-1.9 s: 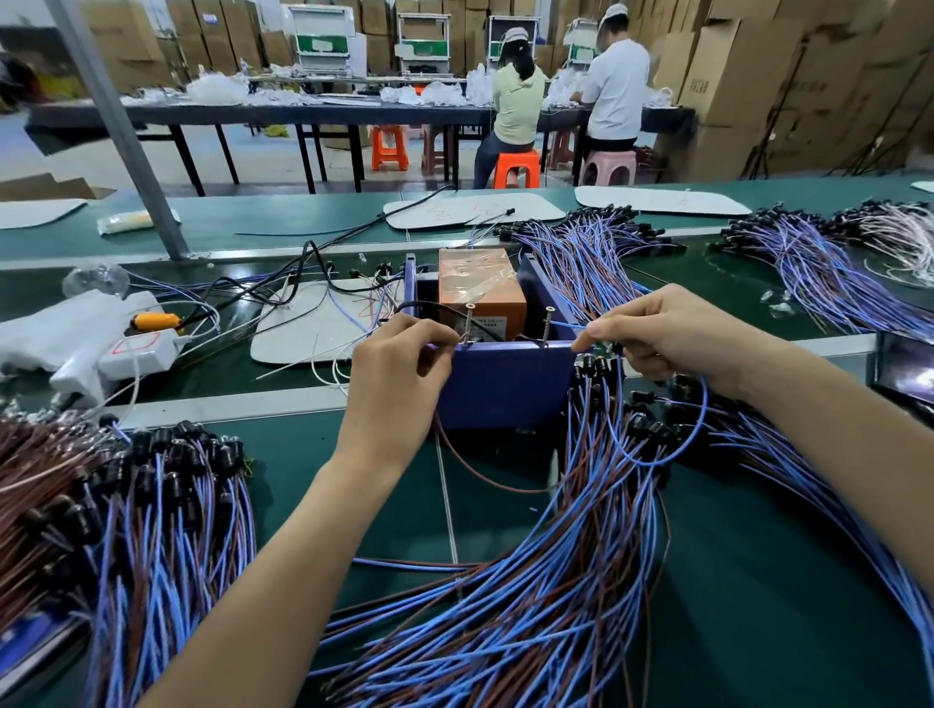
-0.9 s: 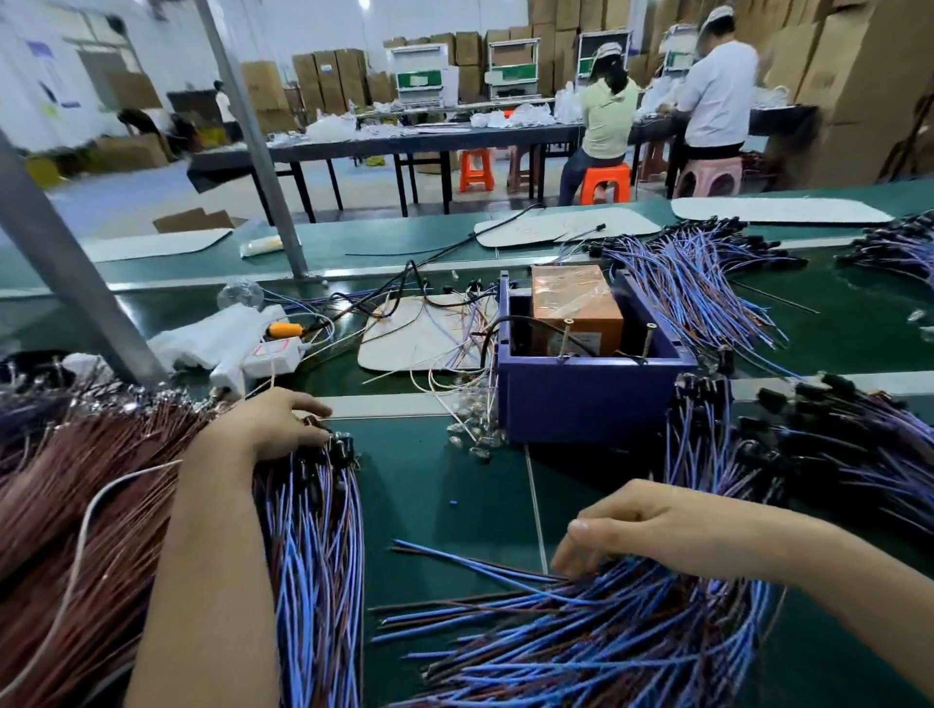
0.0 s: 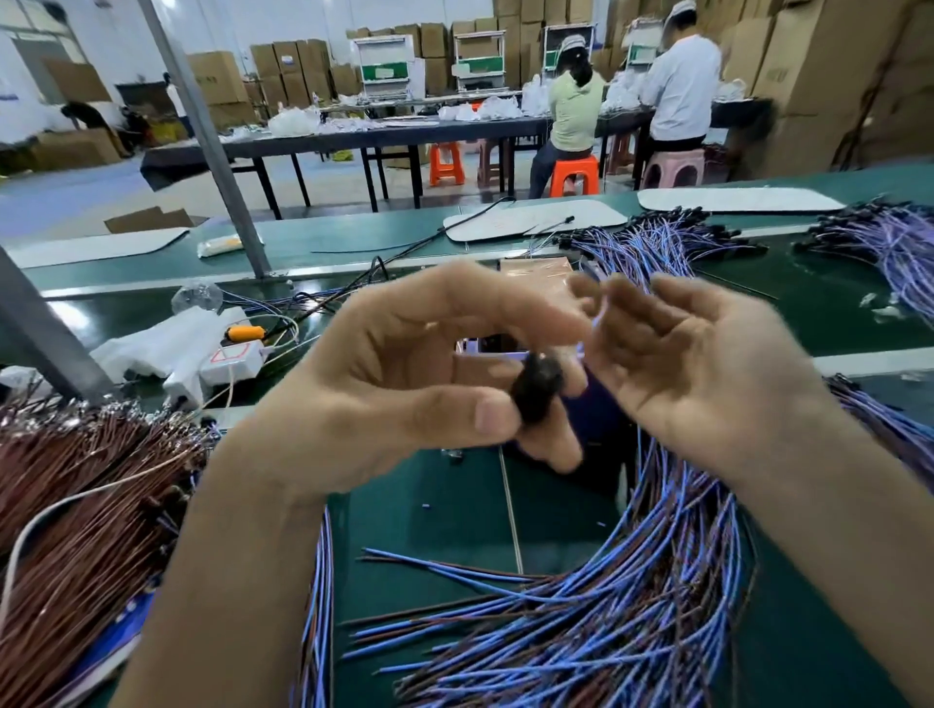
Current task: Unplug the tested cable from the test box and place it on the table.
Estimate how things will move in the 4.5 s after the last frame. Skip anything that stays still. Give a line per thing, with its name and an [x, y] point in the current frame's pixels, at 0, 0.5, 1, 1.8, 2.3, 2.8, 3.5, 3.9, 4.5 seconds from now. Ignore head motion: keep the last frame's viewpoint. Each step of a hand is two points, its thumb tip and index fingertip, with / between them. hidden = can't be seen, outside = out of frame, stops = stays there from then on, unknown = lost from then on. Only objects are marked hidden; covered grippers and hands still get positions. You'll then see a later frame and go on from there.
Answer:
blue and brown cable with black socket: [540, 382] [584, 452] [567, 505] [451, 233] [544, 502] [567, 516] [584, 526] [595, 526] [593, 527]
left hand: [541, 405]/[603, 336] [479, 465]/[526, 441] [555, 333]/[579, 284] [243, 157]/[281, 177] [486, 363]/[512, 369] [528, 363]/[543, 364] [513, 367]/[528, 369] [523, 376]/[542, 361] [524, 377]/[545, 361]
right hand: [637, 274]/[612, 278] [775, 224]/[743, 256] [534, 300]/[523, 355] [631, 283]/[620, 247] [532, 464]/[522, 452] [533, 392]/[523, 399] [638, 350]/[628, 361] [650, 347]/[636, 356] [638, 351]/[626, 363]

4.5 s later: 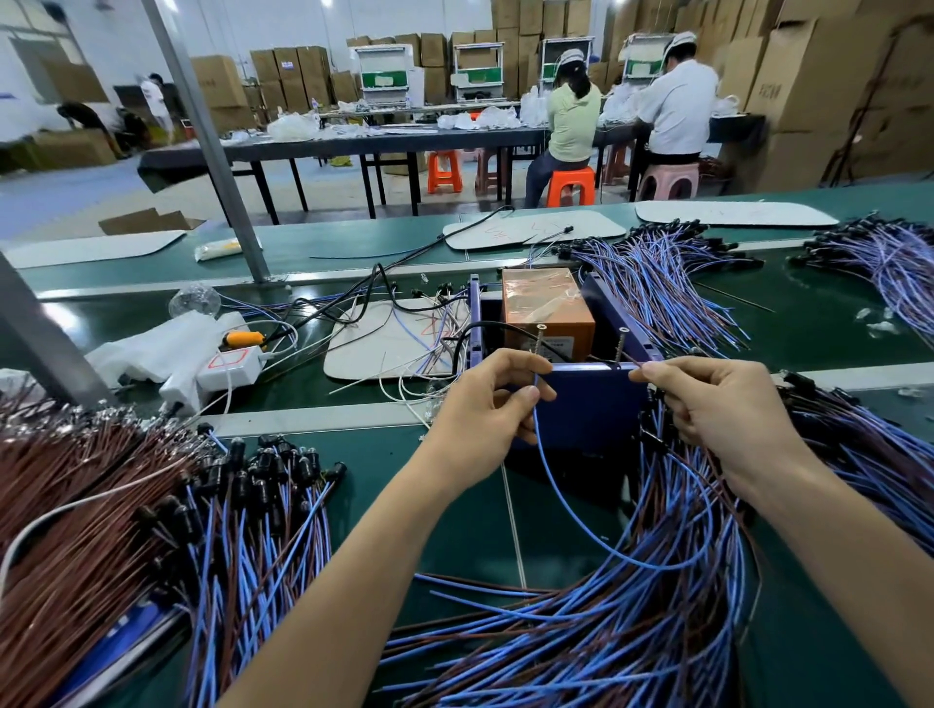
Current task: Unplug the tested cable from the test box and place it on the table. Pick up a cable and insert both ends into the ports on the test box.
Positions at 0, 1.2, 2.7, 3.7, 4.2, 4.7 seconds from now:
blue and brown cable with black socket: [598, 542] [573, 542] [589, 518] [536, 487] hidden hidden
left hand: [529, 389]/[550, 373] [516, 374]/[531, 370] [554, 380]/[560, 360] [213, 216]/[270, 301] [302, 514]/[332, 475] [756, 618]/[763, 609]
right hand: [642, 363]/[631, 376] [649, 361]/[635, 371] [618, 382]/[610, 393] [703, 438]/[680, 421] [677, 565]/[614, 527] [572, 374]/[511, 412]

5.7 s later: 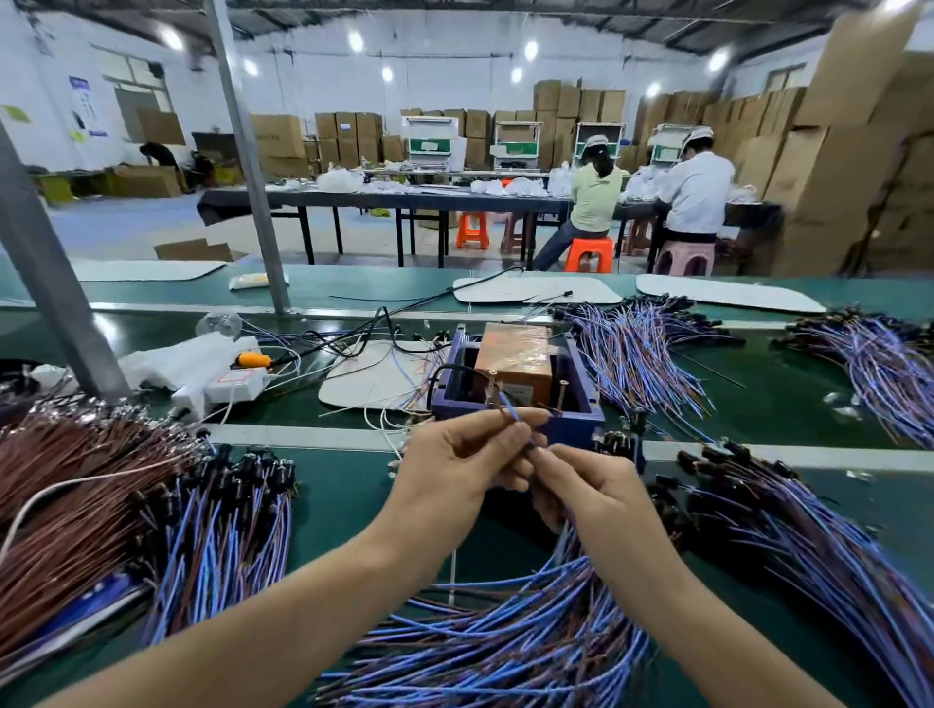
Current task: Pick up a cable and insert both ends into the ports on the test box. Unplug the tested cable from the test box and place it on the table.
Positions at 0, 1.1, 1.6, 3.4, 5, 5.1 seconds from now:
blue and brown cable with black socket: [512, 413] [520, 544] hidden hidden hidden hidden
blue and brown cable with black socket: hidden hidden hidden [616, 540] [507, 531] [539, 508]
left hand: [529, 430]/[554, 419] [486, 401]/[495, 422] [301, 615]/[386, 621] [571, 415]/[579, 361] [511, 398]/[525, 406] [528, 392]/[543, 397]
right hand: [527, 445]/[511, 494] [592, 402]/[586, 416] [478, 557]/[447, 575] [673, 271]/[621, 295] [541, 410]/[521, 436] [523, 395]/[513, 443]

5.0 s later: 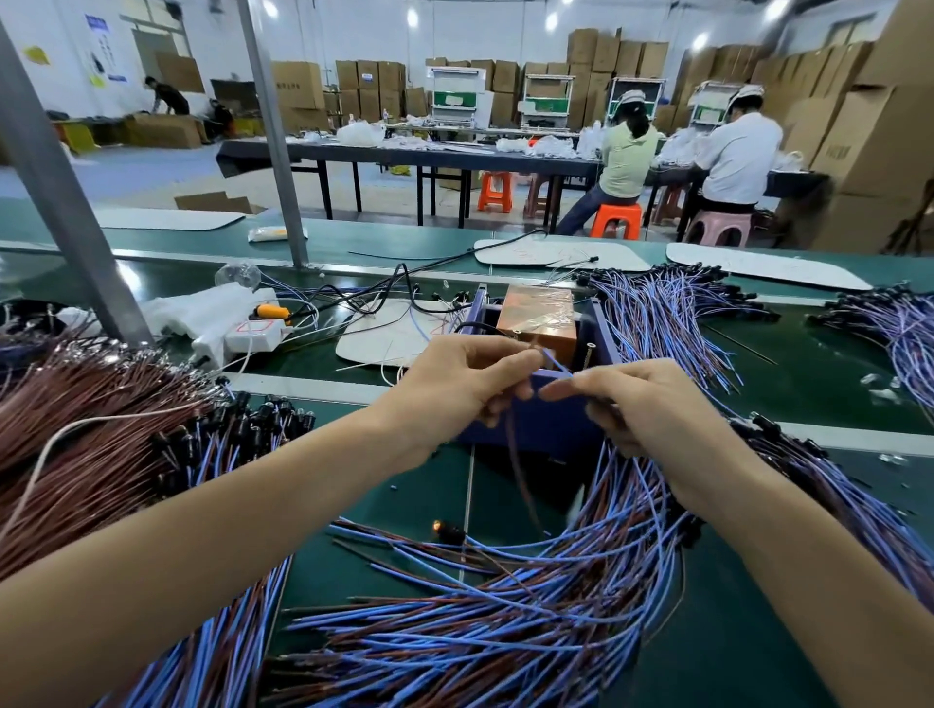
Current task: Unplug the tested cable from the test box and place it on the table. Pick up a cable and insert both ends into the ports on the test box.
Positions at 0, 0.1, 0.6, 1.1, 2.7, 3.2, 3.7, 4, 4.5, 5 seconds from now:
blue and brown cable with black socket: [525, 492] [561, 471] [460, 280] [496, 527] [515, 515] stops
blue and brown cable with black socket: hidden hidden hidden hidden [708, 388] [516, 394] [459, 532] [471, 521] stops
left hand: [537, 358]/[551, 367] [556, 351]/[571, 358] unknown
right hand: [568, 372]/[545, 398] [550, 355]/[538, 403] [612, 396]/[608, 409] [657, 454]/[622, 461] outside/[914, 102] [554, 393]/[529, 432] [631, 377]/[626, 379] stops

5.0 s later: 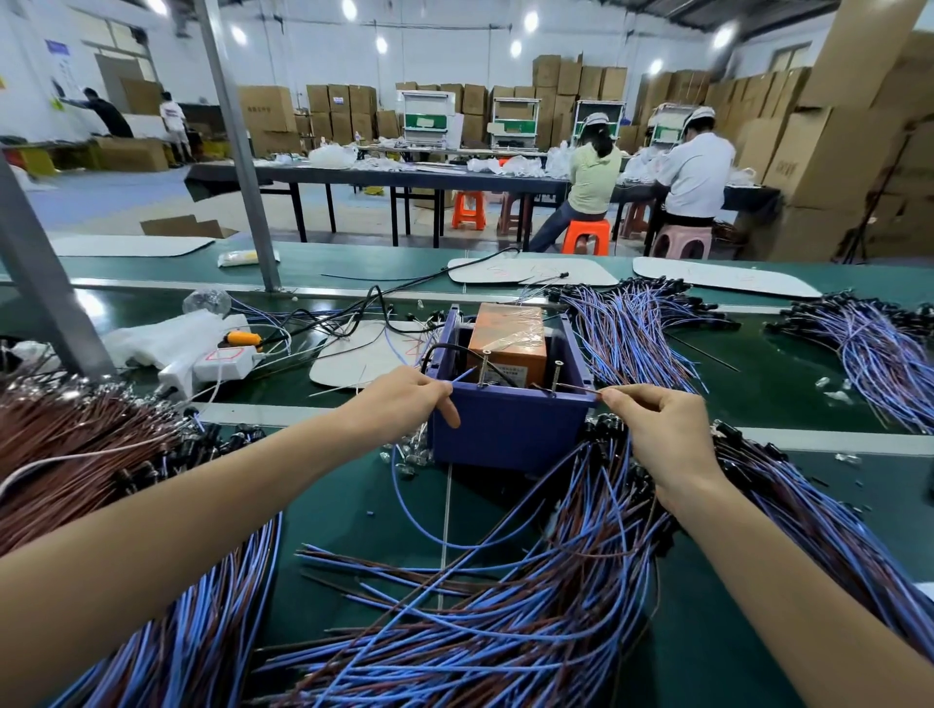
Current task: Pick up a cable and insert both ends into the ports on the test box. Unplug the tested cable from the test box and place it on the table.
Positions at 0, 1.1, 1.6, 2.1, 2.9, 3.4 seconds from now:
blue and brown cable with black socket: [450, 545] [441, 539] [457, 380] [496, 528] hidden hidden
left hand: [448, 379]/[459, 426] [484, 398]/[497, 419] [317, 246]/[350, 244] [353, 472]/[342, 516] [596, 533]/[600, 456] [359, 469]/[363, 436]
right hand: [603, 388]/[599, 391] [585, 384]/[582, 389] [501, 476]/[498, 480] [623, 465]/[573, 449] [586, 426]/[589, 413] [586, 434]/[593, 417]

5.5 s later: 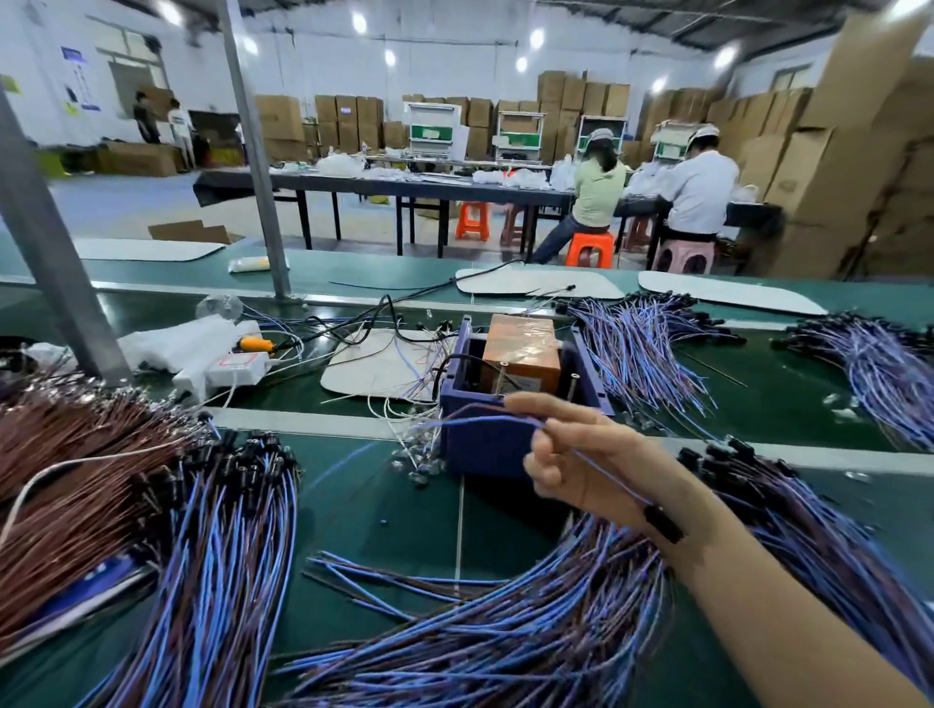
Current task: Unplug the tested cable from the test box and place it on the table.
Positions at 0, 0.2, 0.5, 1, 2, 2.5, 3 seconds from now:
blue and brown cable with black socket: [504, 420] [675, 389] [536, 415] [550, 409] [509, 501] [533, 536] [521, 509]
left hand: [768, 689]/[740, 655] [643, 484]/[627, 481] [517, 339]/[566, 340] [448, 302]/[489, 277] [504, 404]/[543, 423] [542, 437]/[569, 465] [483, 396]/[502, 435]
right hand: [544, 427]/[500, 406] [668, 374]/[622, 354] [566, 498]/[585, 497] [609, 437]/[609, 436] [549, 504]/[558, 460] [548, 423]/[537, 401] [596, 412]/[588, 400]

